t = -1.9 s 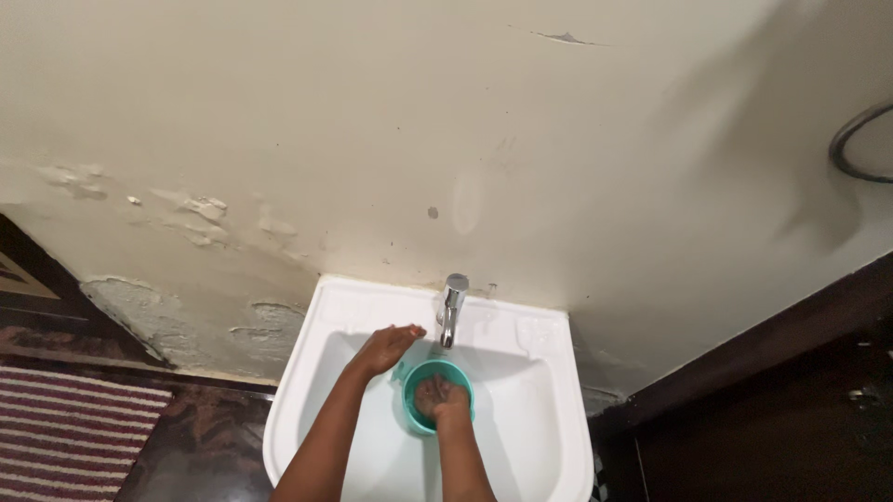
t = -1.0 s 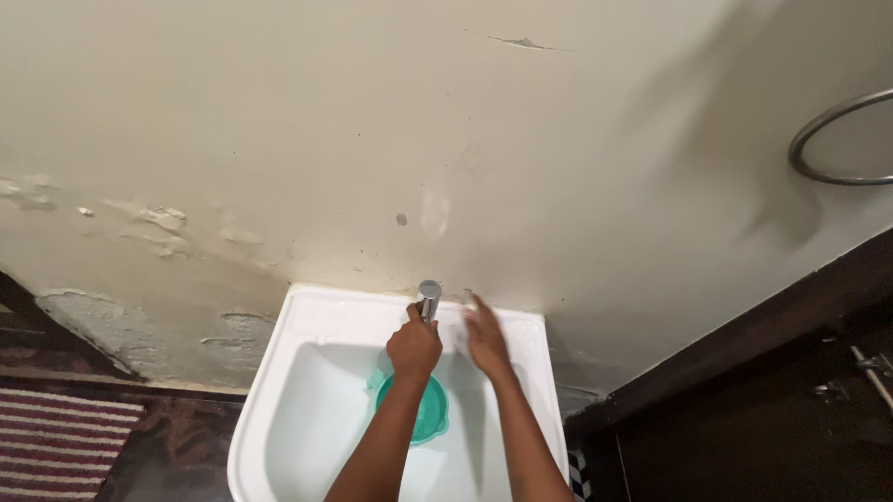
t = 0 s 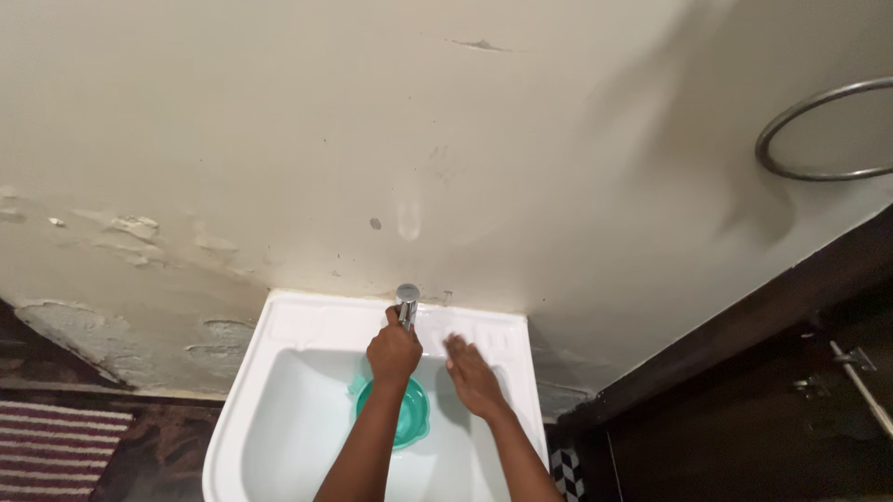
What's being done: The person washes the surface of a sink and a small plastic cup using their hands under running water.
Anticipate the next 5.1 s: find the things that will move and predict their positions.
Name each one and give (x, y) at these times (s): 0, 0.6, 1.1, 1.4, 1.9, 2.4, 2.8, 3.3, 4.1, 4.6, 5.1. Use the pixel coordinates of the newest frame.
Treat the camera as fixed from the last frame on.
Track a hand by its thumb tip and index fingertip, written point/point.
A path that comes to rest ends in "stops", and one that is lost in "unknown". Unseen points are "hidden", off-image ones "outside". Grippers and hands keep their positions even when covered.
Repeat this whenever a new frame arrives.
left hand: (413, 326)/(396, 309) (413, 326)/(397, 310) (414, 327)/(398, 311) (418, 327)/(395, 311) (414, 327)/(397, 309) (418, 322)/(401, 311) (407, 370)/(399, 368) (288, 388)/(273, 352) (293, 381)/(293, 338) (286, 367)/(279, 327) (284, 361)/(282, 328)
right hand: (456, 356)/(460, 332) (435, 348)/(438, 322) (446, 331)/(474, 314) (424, 355)/(422, 326) (448, 337)/(470, 317) (398, 371)/(416, 331) (406, 383)/(399, 382) (383, 373)/(383, 375) (245, 352)/(281, 324) (285, 326)/(326, 306) (264, 321)/(275, 294)

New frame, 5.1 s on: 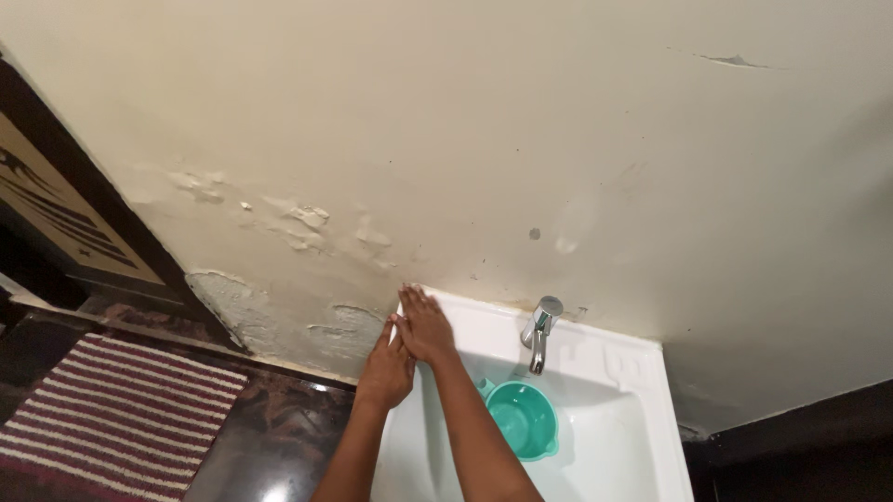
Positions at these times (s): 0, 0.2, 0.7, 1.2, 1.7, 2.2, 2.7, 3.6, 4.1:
teal plastic mug: (519, 421) (519, 421) (519, 421) (519, 421) (519, 421) (519, 421) (519, 438) (552, 444) (522, 433)
left hand: (411, 358)/(411, 325) (418, 355)/(414, 321) (414, 352)/(406, 318) (414, 351)/(410, 319) (417, 358)/(413, 325) (502, 402)/(496, 376) (496, 422)/(482, 411) (535, 421)/(507, 405) (494, 426)/(481, 436)
right hand: (395, 315)/(404, 291) (423, 322)/(449, 295) (402, 330)/(419, 302) (452, 333)/(499, 317) (488, 388)/(531, 369) (562, 419)/(561, 411) (557, 445)/(554, 447) (610, 464)/(600, 465) (550, 337)/(558, 333)

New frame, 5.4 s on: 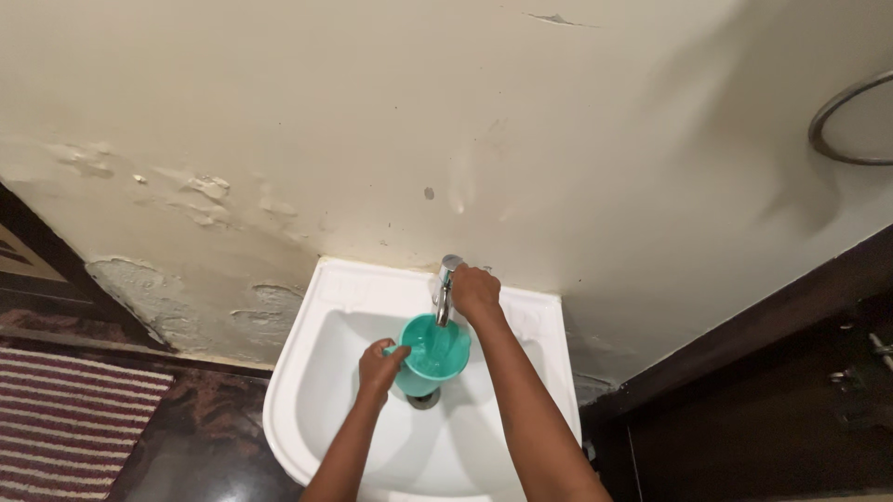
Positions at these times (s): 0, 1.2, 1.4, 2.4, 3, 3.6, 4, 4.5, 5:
teal plastic mug: (433, 353) (428, 371) (426, 377) (425, 374) (428, 372) stops
left hand: (407, 349)/(399, 359) (409, 352)/(398, 355) (411, 350)/(402, 347) (413, 348)/(415, 334) (410, 350)/(417, 334) (412, 346)/(417, 332) (408, 320)/(412, 310) (450, 303)/(437, 304) (450, 302)/(437, 305)
right hand: (456, 276)/(463, 282) (453, 334)/(446, 332) (433, 344)/(424, 342) (427, 335)/(427, 353) (444, 335)/(434, 329) (446, 338)/(434, 330) (439, 329)/(434, 330) (486, 298)/(481, 290) (438, 334)/(432, 327)

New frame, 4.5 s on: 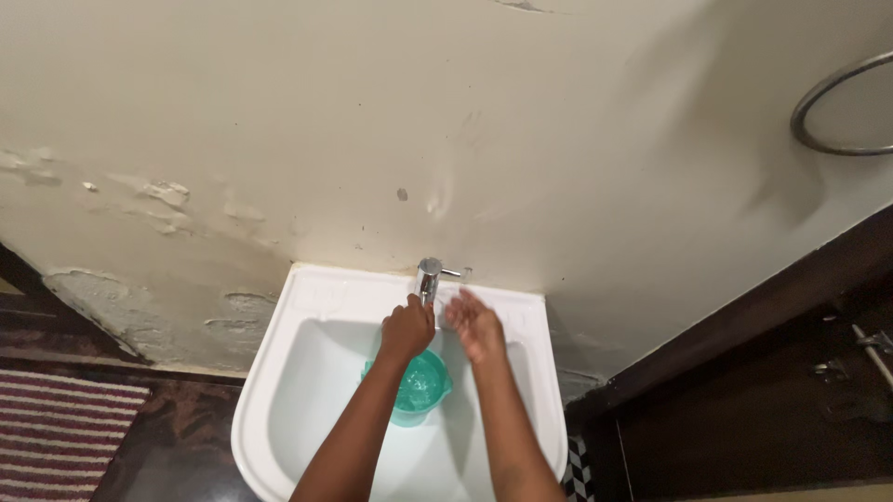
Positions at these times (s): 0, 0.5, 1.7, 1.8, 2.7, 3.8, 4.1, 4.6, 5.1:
left hand: (429, 307)/(416, 309) (430, 307)/(416, 309) (428, 305)/(417, 313) (429, 303)/(418, 312) (401, 329)/(404, 330) (411, 334)/(415, 330) (331, 308)/(308, 283) (426, 353)/(423, 321) (354, 305)/(332, 281)
right hand: (468, 300)/(462, 291) (420, 338)/(413, 331) (422, 342)/(413, 334) (432, 333)/(430, 327) (436, 328)/(431, 329) (484, 266)/(480, 258) (499, 312)/(525, 297) (434, 349)/(432, 313) (465, 310)/(488, 293)

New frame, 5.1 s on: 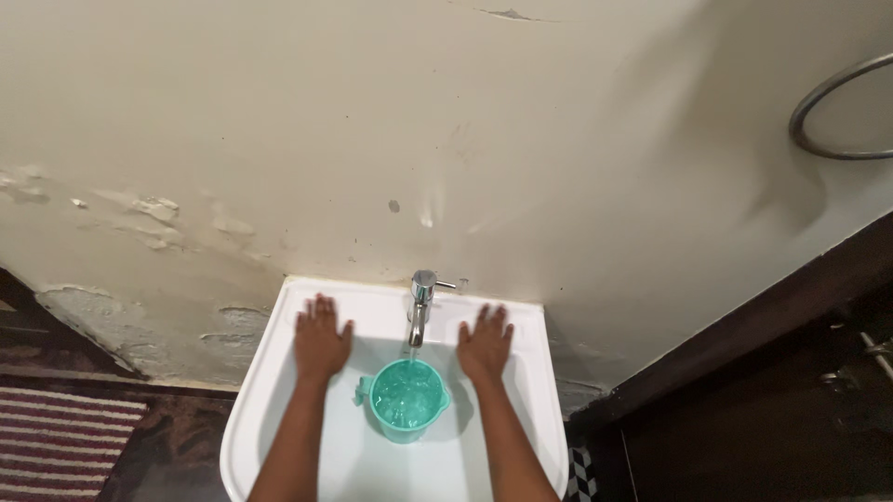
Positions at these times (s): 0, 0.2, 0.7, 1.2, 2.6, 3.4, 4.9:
teal plastic mug: (406, 399) (406, 399) (406, 399) (406, 399) (404, 405) (405, 427) outside
chrome faucet lever: (445, 284) (445, 284) (441, 287) (433, 301) stops
left hand: (350, 322)/(328, 297) (404, 345)/(394, 311) (408, 368)/(407, 324) (407, 378)/(404, 330) (386, 408)/(368, 377) (382, 411)/(376, 379) outside/(306, 486)
right hand: (463, 325)/(486, 306) (422, 344)/(432, 315) (442, 291)/(446, 291) (422, 320)/(431, 325) (498, 427)/(508, 372) (501, 416)/(514, 369) outside

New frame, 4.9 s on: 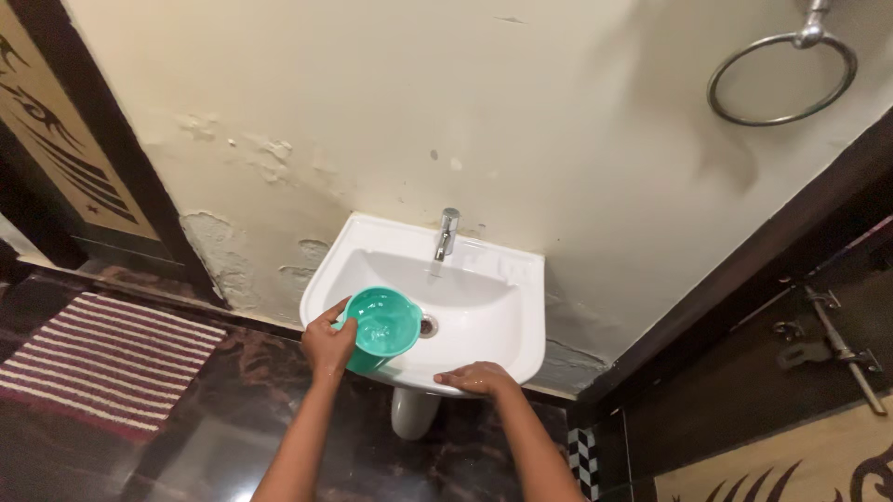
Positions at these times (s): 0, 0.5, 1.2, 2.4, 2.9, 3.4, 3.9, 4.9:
teal plastic mug: (381, 328) (354, 338) (338, 332) (291, 335) (290, 327) (279, 331) (289, 335) (332, 349)
left hand: (350, 320)/(345, 299) (329, 321)/(325, 300) (309, 321)/(302, 301) (262, 322)/(256, 304) (257, 317)/(250, 302) (247, 323)/(239, 306) (259, 326)/(250, 311) (301, 337)/(294, 317)
right hand: (436, 380)/(447, 379) (379, 351)/(385, 354) (364, 373)/(364, 360) (350, 374)/(363, 363) (307, 362)/(306, 321) (345, 353)/(333, 336) (318, 356)/(343, 320) (448, 374)/(461, 388)

